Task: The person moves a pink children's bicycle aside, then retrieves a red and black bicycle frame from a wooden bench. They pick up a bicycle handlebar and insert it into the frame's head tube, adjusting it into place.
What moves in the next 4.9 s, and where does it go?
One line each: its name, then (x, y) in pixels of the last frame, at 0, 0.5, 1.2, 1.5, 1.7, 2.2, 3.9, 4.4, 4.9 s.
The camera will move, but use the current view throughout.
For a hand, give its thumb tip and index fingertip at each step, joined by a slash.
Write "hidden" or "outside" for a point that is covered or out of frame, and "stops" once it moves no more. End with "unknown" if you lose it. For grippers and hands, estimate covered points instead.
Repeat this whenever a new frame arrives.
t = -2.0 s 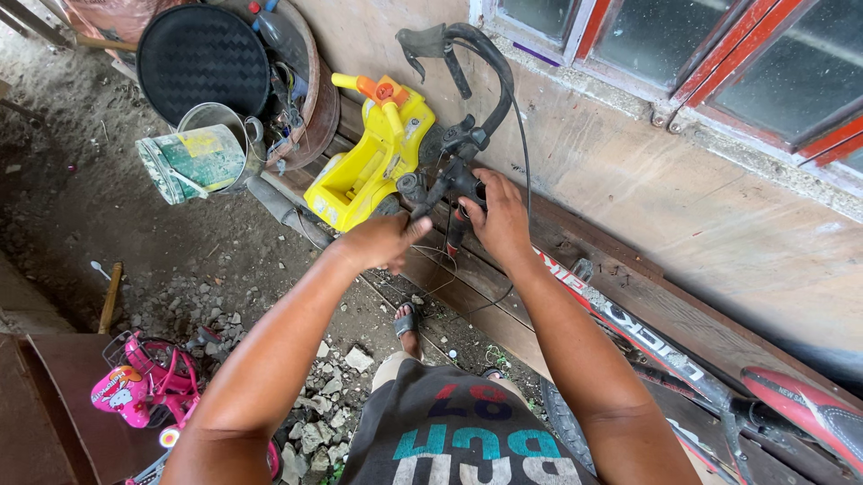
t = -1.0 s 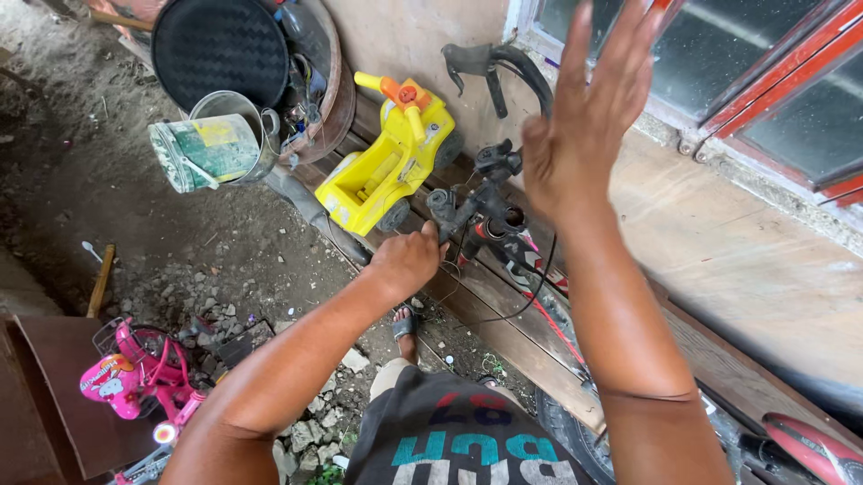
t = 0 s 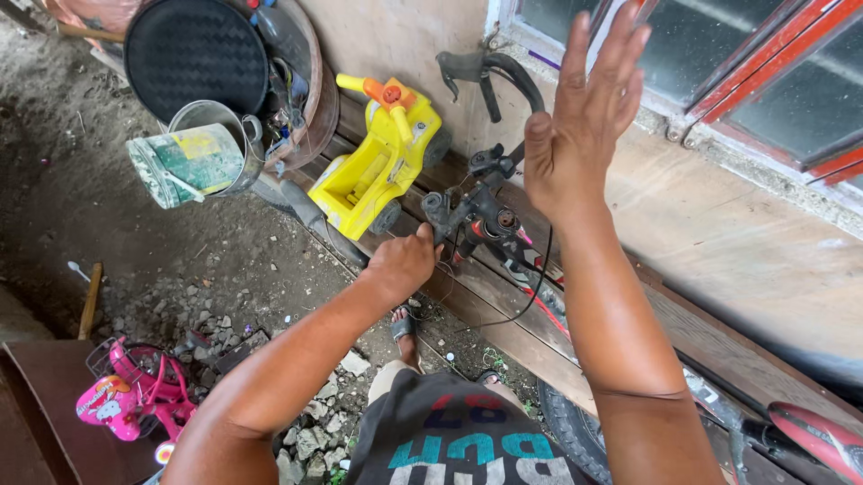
black drop handlebar: (480, 194) (479, 191) (465, 217) (465, 203) (464, 195) (460, 188) (492, 185) (511, 169) (475, 168)
red and black bicycle frame: (566, 317) (566, 317) (635, 371) (637, 363) (637, 354) (632, 350) (618, 343) stops
thin silver brake cable: (450, 280) (450, 280) (450, 280) (450, 280) (450, 280) (450, 280) (549, 382) (592, 425) (627, 460)
left hand: (441, 247)/(419, 240) (441, 247)/(420, 238) (347, 223)/(320, 205) (363, 254)/(350, 263) (358, 250)/(341, 264) (344, 219)/(331, 229) (377, 177)/(359, 187) (375, 171)/(371, 173) (334, 186)/(328, 188)
right hand: (537, 110)/(575, 49) (518, 161)/(537, 123) (547, 319)/(577, 304) (542, 304)/(574, 291) (541, 298)/(572, 288) (536, 298)/(567, 287) outside unknown

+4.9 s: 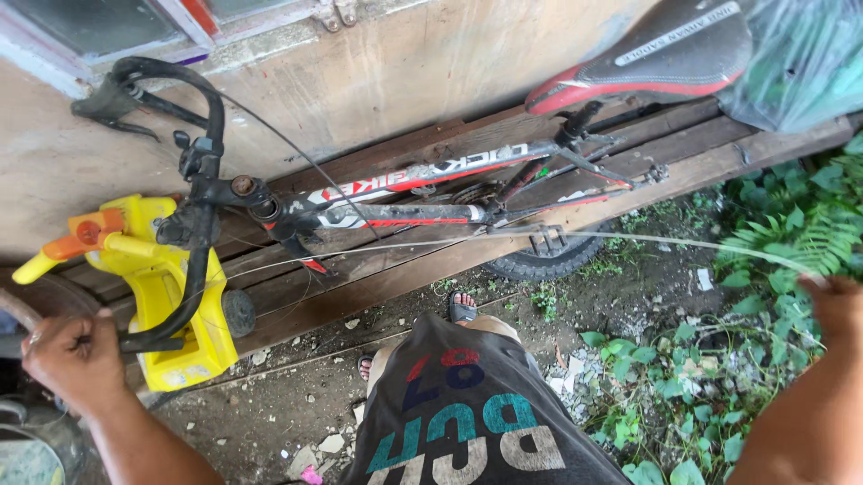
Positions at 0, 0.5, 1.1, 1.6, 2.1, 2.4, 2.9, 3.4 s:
black drop handlebar: (205, 189) (193, 196) (173, 194) (178, 185) (191, 186) (199, 179) (209, 177) (209, 177)
thin silver brake cable: (526, 234) (361, 207) (131, 302) (138, 282) (36, 357) (51, 362) (165, 268) (216, 269)
left hand: (108, 332)/(102, 340) (101, 318)/(92, 327) (33, 335)/(40, 308) (62, 320)/(61, 299) (154, 321)/(135, 320) (161, 319)/(173, 303) (141, 357)/(154, 354) (110, 384)/(115, 392)
right hand: (770, 272)/(779, 268) (526, 265)/(541, 238) (273, 276)/(264, 249) (269, 253)/(252, 221) (232, 217)/(209, 219) (204, 252)/(188, 256) (377, 248)/(383, 240) (524, 335)/(528, 340)

